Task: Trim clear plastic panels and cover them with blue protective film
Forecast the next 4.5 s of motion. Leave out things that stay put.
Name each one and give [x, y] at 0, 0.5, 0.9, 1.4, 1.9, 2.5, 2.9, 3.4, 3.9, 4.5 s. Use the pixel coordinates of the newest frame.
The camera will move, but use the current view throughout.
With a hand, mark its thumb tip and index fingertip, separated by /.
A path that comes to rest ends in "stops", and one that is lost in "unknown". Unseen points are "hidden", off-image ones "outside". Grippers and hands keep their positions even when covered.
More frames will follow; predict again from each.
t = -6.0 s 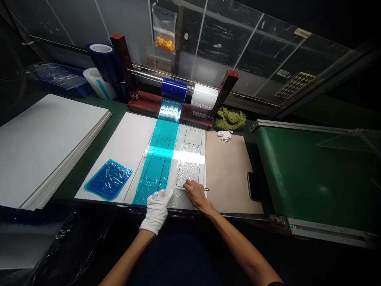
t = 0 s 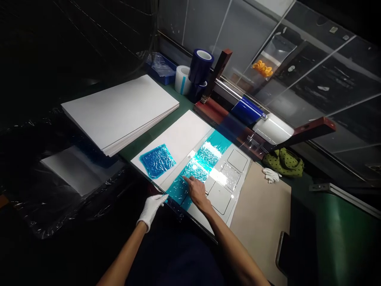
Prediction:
metal trimming knife: [194, 185] [221, 211] [214, 208] [216, 195] [203, 162] [220, 191] [207, 195] [216, 204] [217, 205] [241, 202]
film-covered plastic panel: [194, 172] [194, 172] [194, 172] [194, 172] [194, 172] [194, 172] [193, 175] [172, 166] [157, 161] [156, 160]
piece of blue film: [179, 192] [180, 194] [157, 162] [157, 160] [157, 160] [157, 160] [157, 160] [157, 160] hidden hidden
left hand: [169, 195]/[169, 199] [169, 196]/[168, 200] [148, 159]/[146, 162] [154, 156]/[146, 150] [189, 174]/[188, 166] [193, 174]/[187, 171] [187, 186]/[188, 183] [165, 174]/[160, 177] [154, 166]/[148, 171] [222, 189]/[225, 171]
right hand: [190, 182]/[183, 176] [223, 212]/[215, 203] [215, 211]/[209, 199] [218, 196]/[212, 186] [204, 159]/[196, 155] [224, 192]/[217, 184] [210, 198]/[205, 189] [216, 207]/[215, 200] [219, 209]/[217, 204] [246, 203]/[243, 203]

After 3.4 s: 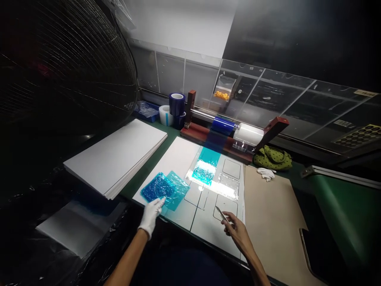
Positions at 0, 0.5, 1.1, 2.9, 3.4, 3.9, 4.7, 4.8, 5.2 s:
metal trimming knife: [225, 218] [226, 218] [249, 209] [265, 217] stops
film-covered plastic panel: [173, 191] [159, 191] stops
clear plastic panel: hidden hidden hidden outside outside [370, 170] hidden hidden hidden
left hand: [168, 199]/[164, 205] [156, 196]/[152, 202] [225, 200]/[222, 181] unknown
right hand: [224, 220]/[222, 213] [227, 220]/[225, 217] [252, 208]/[251, 209] outside outside outside unknown

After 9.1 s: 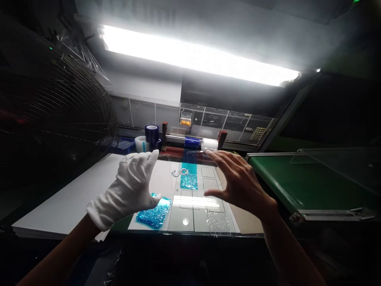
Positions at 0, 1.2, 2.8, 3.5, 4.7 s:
metal trimming knife: [241, 198] [241, 198] [240, 199] [218, 240] [224, 256]
clear plastic panel: [160, 173] [180, 200] hidden [209, 232] [189, 234]
clear plastic panel with sprue: [202, 172] [213, 203] [232, 179] [225, 175] [225, 175]
left hand: [162, 194]/[157, 152] [180, 222]/[181, 182] unknown
right hand: [202, 193]/[206, 153] [214, 220]/[209, 177] [237, 185]/[238, 186] [226, 283]/[220, 242] [206, 267]/[218, 259]

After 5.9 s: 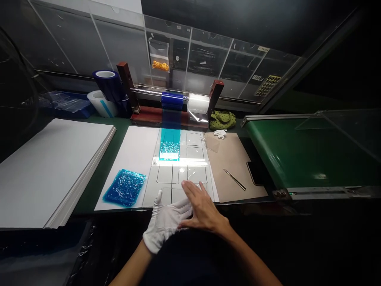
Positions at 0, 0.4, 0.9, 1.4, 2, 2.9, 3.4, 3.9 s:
clear plastic panel: [186, 205] [203, 189] [196, 173] stops
clear plastic panel with sprue: [213, 144] [213, 144] [213, 144] [212, 140] [222, 151] [165, 213] [154, 224] [156, 225]
left hand: [164, 191]/[192, 194] [175, 185]/[198, 190] [173, 192]/[190, 193] [173, 193]/[185, 190] [187, 193]/[180, 179] [166, 228]/[166, 196] [163, 238]/[156, 204] [162, 240]/[160, 207]
right hand: [180, 226]/[182, 183] [194, 197]/[196, 169] [198, 179]/[196, 159] [211, 141]/[211, 137] [222, 146]/[217, 149] [170, 200]/[169, 207] [167, 203]/[162, 213] [167, 206]/[166, 218]

